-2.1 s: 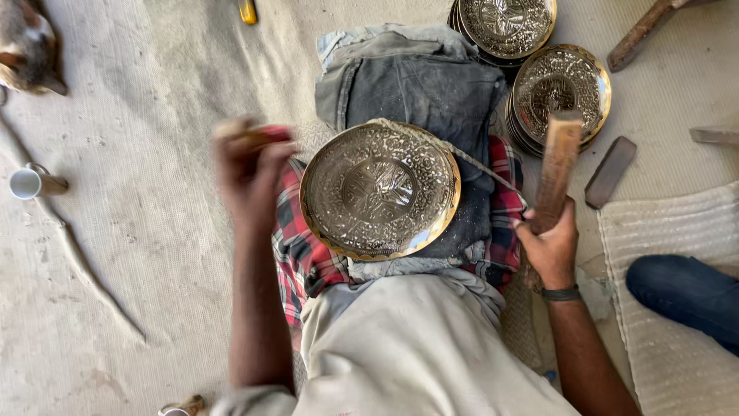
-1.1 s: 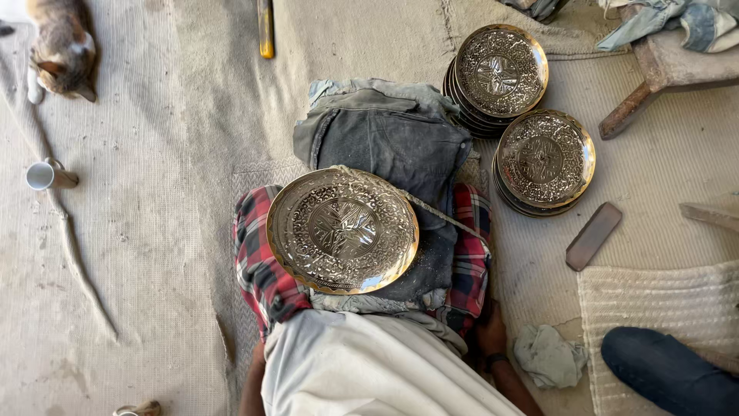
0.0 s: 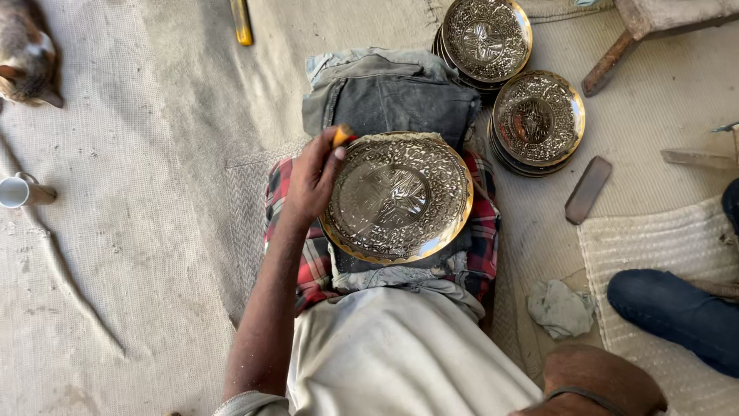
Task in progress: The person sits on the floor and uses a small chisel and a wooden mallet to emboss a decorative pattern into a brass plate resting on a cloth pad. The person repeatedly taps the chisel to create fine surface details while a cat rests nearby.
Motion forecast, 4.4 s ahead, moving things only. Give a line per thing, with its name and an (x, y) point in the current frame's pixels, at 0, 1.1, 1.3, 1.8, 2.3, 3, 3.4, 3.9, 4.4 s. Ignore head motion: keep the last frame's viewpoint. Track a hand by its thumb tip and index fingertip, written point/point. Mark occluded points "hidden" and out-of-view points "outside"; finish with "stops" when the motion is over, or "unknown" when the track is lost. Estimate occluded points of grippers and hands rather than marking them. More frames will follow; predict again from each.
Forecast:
small orange and red chisel: (342, 138) (310, 152) (329, 201) (378, 166) (389, 167) stops
wooden bar mallet: hidden hidden hidden (537, 255) (503, 168) (498, 157) (495, 158) (487, 141) (485, 152)
frayed pale rope: (421, 136) (423, 142) (407, 139) stops
left hand: (342, 150)/(342, 133) (325, 156)/(316, 143) (342, 212)/(336, 195) (389, 181)/(374, 150) (397, 184)/(383, 149) stops
right hand: outside/(466, 412) (463, 161)/(464, 147) (514, 208)/(526, 196) (521, 278)/(534, 265) (534, 196)/(540, 152) (533, 189)/(517, 126) (531, 188)/(509, 128) (513, 184)/(496, 127) (531, 178)/(503, 126)

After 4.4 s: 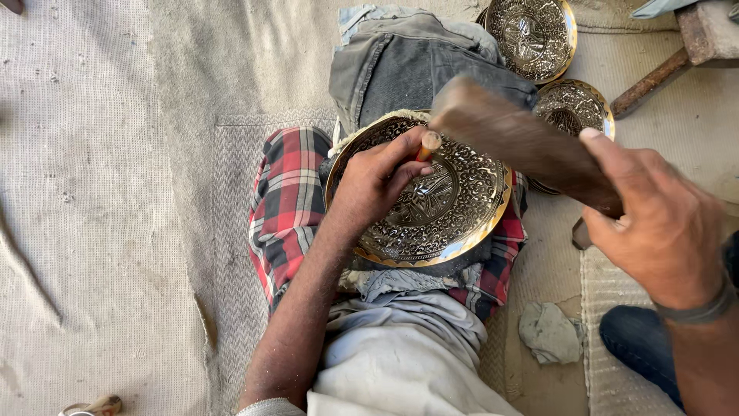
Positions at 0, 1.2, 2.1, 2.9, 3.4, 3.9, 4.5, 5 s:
wooden bar mallet: (548, 159) (554, 159) (553, 165) (590, 130) (552, 140) (551, 157) (613, 131) (546, 165)
left hand: (427, 170)/(425, 127) (424, 165)/(419, 122) (424, 164)/(419, 119) (427, 166)/(425, 123) (430, 161)/(429, 118) (429, 164)/(435, 118) stops
right hand: (590, 199)/(591, 134) (577, 202)/(606, 154) (578, 198)/(596, 131) (570, 184)/(587, 121) (567, 192)/(588, 144) (575, 190)/(591, 136) (564, 183)/(593, 146) (566, 200)/(590, 154)

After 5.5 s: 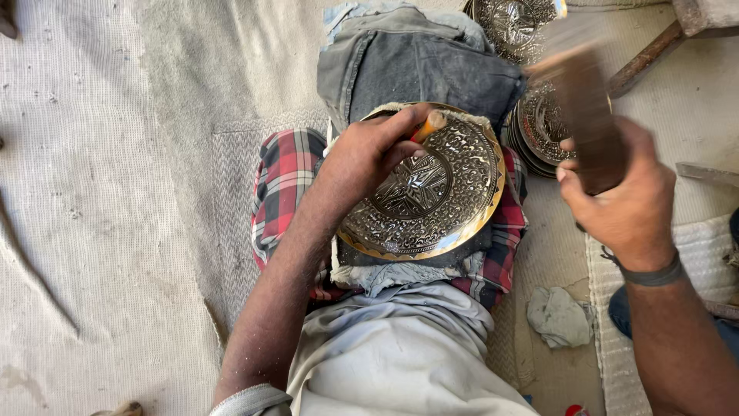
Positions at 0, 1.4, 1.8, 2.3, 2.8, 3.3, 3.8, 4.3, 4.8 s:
small orange and red chisel: (426, 128) (435, 134) (441, 131) (441, 131) (439, 134) (439, 136) (387, 125) (374, 133) (399, 137)
wooden bar mallet: (589, 127) (536, 145) (588, 152) (534, 157) (533, 157) (531, 161) (552, 158) (520, 92) (521, 121)
left hand: (425, 152)/(428, 108) (430, 152)/(440, 110) (426, 152)/(442, 115) (430, 152)/(449, 112) (431, 151)/(447, 116) (430, 153)/(448, 120) (400, 145)/(379, 111) (390, 148)/(368, 124) (397, 146)/(384, 120)
right hand: (561, 173)/(598, 133) (552, 186)/(575, 144) (541, 186)/(576, 157) (545, 188)/(578, 159) (538, 197)/(566, 158) (534, 207)/(562, 173) (510, 213)/(550, 166) (548, 127)/(557, 65) (572, 150)/(553, 90)

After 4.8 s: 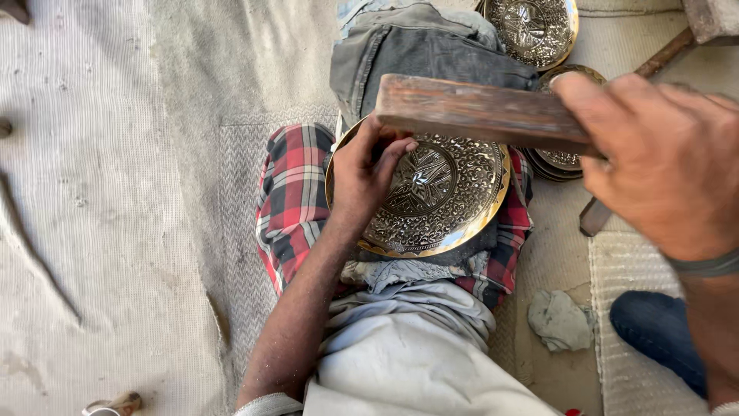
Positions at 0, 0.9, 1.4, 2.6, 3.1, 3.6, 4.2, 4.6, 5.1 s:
small orange and red chisel: (411, 133) (453, 142) (408, 125) (433, 127) (428, 130) (429, 132) (281, 125) (302, 75) (403, 146)
wooden bar mallet: (537, 120) (556, 171) (536, 152) (579, 122) (555, 142) (612, 127) (555, 144) (477, 191) (550, 200)
left hand: (409, 143)/(398, 116) (438, 155)/(462, 122) (414, 144)/(406, 102) (433, 152)/(427, 105) (431, 153)/(428, 108) (432, 159)/(428, 114) (309, 131)/(270, 106) (323, 84)/(285, 60) (414, 167)/(400, 131)
right hand: (588, 152)/(572, 90) (546, 205)/(580, 173) (551, 186)/(566, 138) (574, 164)/(610, 131) (565, 185)/(589, 140) (562, 188)/(596, 130) (513, 190)/(543, 153) (470, 216)/(498, 191) (496, 220)/(531, 202)

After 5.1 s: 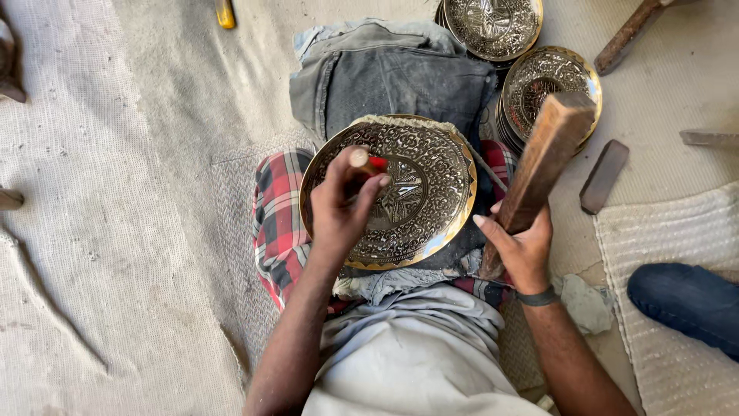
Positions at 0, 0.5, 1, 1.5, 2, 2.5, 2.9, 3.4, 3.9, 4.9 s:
small orange and red chisel: (367, 163) (382, 159) (380, 155) (379, 161) (386, 165) (384, 157) (383, 158) (386, 156) (387, 161) (356, 164)
wooden bar mallet: (531, 185) (518, 154) (502, 125) (509, 142) (527, 148) (523, 108) (514, 121) (506, 130) (503, 156) (481, 162)
left hand: (382, 180)/(360, 149) (390, 175)/(378, 144) (388, 172)/(375, 144) (390, 173)/(376, 143) (395, 177)/(383, 152) (392, 176)/(379, 143) (391, 175)/(379, 143) (393, 176)/(384, 141) (392, 176)/(383, 138) (376, 172)/(343, 157)
right hand: (481, 215)/(513, 190) (509, 181)/(527, 128) (522, 168)/(513, 101) (532, 161)/(514, 108) (534, 170)/(528, 101) (521, 155)/(528, 97) (525, 167)/(520, 106) (523, 172)/(529, 113) (538, 194)/(522, 134) (496, 196)/(510, 136)

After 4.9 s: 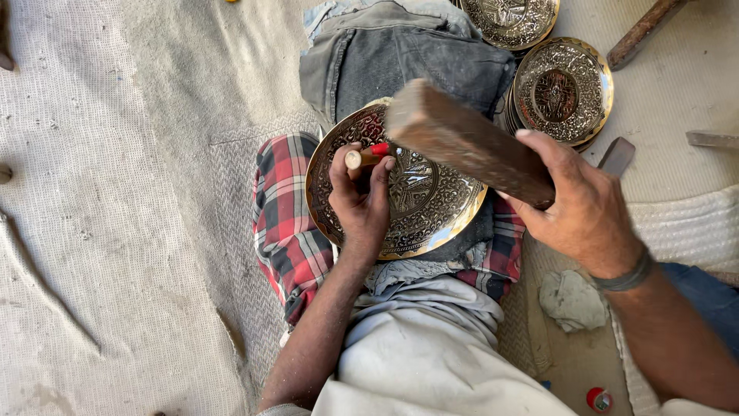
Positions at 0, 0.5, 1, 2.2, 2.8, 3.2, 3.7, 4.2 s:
wooden bar mallet: (497, 159) (479, 137) (495, 150) (517, 140) (547, 126) (488, 109) (480, 104) (509, 106)
left hand: (386, 165)/(354, 148) (383, 159)/(354, 136) (376, 166)/(366, 154) (387, 162)/(372, 150) (385, 161)/(368, 145) (382, 163)/(357, 143) stops
right hand: (508, 194)/(529, 134) (507, 175)/(511, 112) (512, 164)/(492, 111) (544, 150)/(516, 94) (538, 124)/(497, 80) (511, 121)/(482, 72) (507, 122)/(473, 72) (522, 121)/(496, 59)

